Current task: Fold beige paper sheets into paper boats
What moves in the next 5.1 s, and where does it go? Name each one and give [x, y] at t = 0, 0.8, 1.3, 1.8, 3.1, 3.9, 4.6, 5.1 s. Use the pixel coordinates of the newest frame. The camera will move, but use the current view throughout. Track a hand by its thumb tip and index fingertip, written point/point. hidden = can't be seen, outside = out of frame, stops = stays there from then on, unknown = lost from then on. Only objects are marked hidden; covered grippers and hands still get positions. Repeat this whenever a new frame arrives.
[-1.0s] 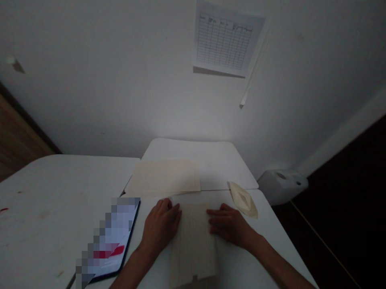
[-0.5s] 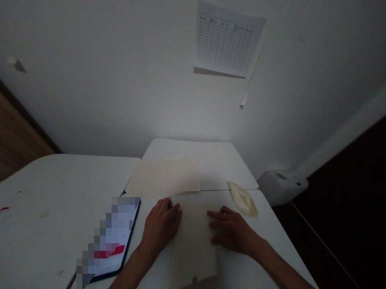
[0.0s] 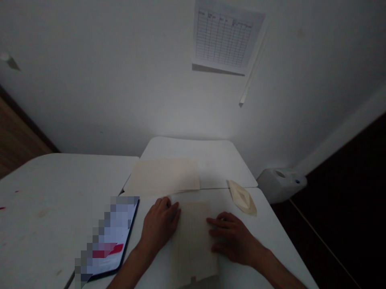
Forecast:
beige lined paper sheet: [194, 242] [194, 243] [194, 242] [193, 243] [195, 241] [196, 239] [195, 221] [192, 241]
left hand: [178, 209]/[178, 208] [178, 209]/[178, 208] [178, 209]/[179, 206] [178, 210]/[179, 204] [185, 264]/[198, 245] [188, 233]/[188, 208] [185, 257]/[187, 238] [183, 248]/[187, 224]
right hand: [213, 251]/[211, 238] [221, 280]/[208, 234] [222, 280]/[204, 215] unknown

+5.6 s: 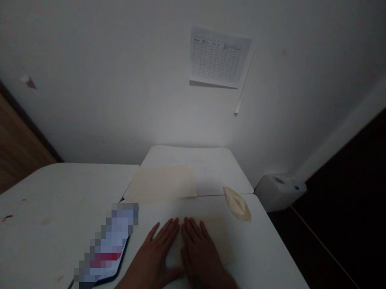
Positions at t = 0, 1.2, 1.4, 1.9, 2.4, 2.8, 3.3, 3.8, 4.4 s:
beige lined paper sheet: [188, 245] [196, 244] [196, 244] [196, 245] [198, 253] [200, 252] [200, 233] [197, 238] [197, 239]
left hand: [178, 271]/[181, 228] [178, 270]/[181, 225] [178, 271]/[181, 225] [175, 280]/[181, 226] outside/[182, 227] [172, 268]/[175, 223] [185, 227]/[182, 235] [183, 230]/[180, 239] [181, 229]/[181, 238]
right hand: [184, 249]/[181, 225] [210, 240]/[216, 215] [210, 239]/[216, 215] [210, 237]/[212, 216] [206, 246]/[204, 222] [209, 222]/[209, 226] [215, 215]/[212, 217] [213, 223]/[212, 228] [213, 224]/[213, 229]

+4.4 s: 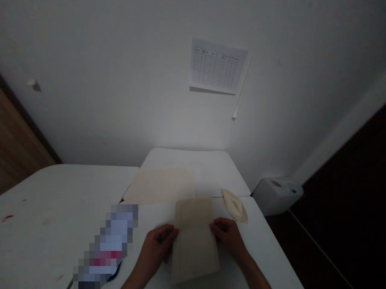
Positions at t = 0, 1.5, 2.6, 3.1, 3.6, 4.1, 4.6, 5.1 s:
beige lined paper sheet: [195, 239] [195, 250] [198, 235] [196, 231] [194, 230] [191, 230] [193, 233] [193, 233]
left hand: [180, 229]/[179, 238] [173, 236]/[178, 237] [192, 259]/[196, 235] [192, 223]/[192, 230] [189, 211]/[188, 212] [183, 208]/[183, 208] stops
right hand: [211, 225]/[211, 230] [214, 229]/[210, 228] [212, 219]/[212, 220] [213, 211]/[206, 213] [198, 205]/[197, 206] [192, 205]/[193, 206] [193, 207]/[194, 208] [193, 208]/[194, 209]

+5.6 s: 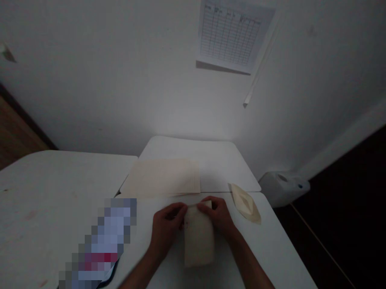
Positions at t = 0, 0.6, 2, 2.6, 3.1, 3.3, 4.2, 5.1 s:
beige lined paper sheet: [199, 234] [197, 243] [196, 238] [189, 234] stops
left hand: [188, 208]/[187, 208] [189, 211]/[188, 212] [184, 209]/[184, 213] [179, 210]/[180, 212] [178, 209]/[179, 211] [179, 210]/[181, 212] [179, 221]/[181, 211] [179, 220]/[181, 211]
right hand: [198, 206]/[199, 206] [196, 210]/[197, 211] [204, 206]/[204, 209] [201, 210]/[200, 210] [199, 217]/[186, 211] [197, 219]/[186, 211] [206, 214]/[199, 211] [200, 220]/[200, 211]

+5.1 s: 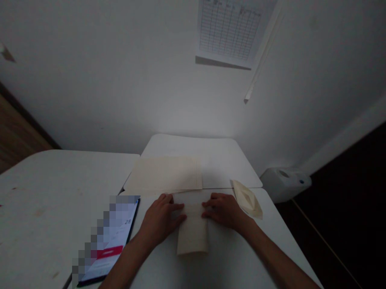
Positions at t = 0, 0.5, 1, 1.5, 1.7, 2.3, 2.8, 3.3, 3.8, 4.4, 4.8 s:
left hand: [182, 216]/[184, 207] [183, 216]/[184, 207] [183, 216]/[184, 207] [183, 215]/[184, 206] [183, 216]/[184, 207] [183, 230]/[184, 207] [173, 260]/[182, 206] [196, 225]/[199, 206] [194, 231]/[194, 208] [190, 233]/[190, 209] [191, 232]/[189, 208]
right hand: [203, 216]/[203, 206] [204, 227]/[202, 206] [205, 222]/[201, 224] [205, 241]/[200, 221] [206, 250]/[200, 221] [209, 259]/[201, 215] [208, 260]/[200, 213] [208, 259]/[202, 207] [208, 260]/[203, 207] [204, 262]/[194, 211] [206, 259]/[202, 209]

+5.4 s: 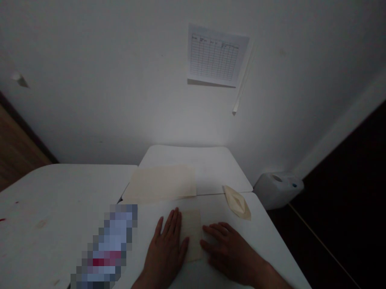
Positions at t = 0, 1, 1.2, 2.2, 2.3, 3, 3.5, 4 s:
beige lined paper sheet: [190, 234] [190, 235] [190, 235] [204, 199] [199, 213] [191, 238] [191, 233] [185, 237]
left hand: [185, 238]/[183, 215] [186, 238]/[184, 214] [186, 239]/[185, 215] [170, 227]/[166, 211] [171, 229]/[168, 213] [182, 241]/[189, 224] [174, 231]/[175, 215] [173, 229]/[174, 223]
right hand: [210, 263]/[200, 245] [203, 228]/[197, 214] [200, 223]/[196, 211] [215, 216]/[209, 212] [209, 230]/[201, 226] [205, 261]/[193, 259] [205, 254]/[198, 255] [198, 250]/[198, 247]

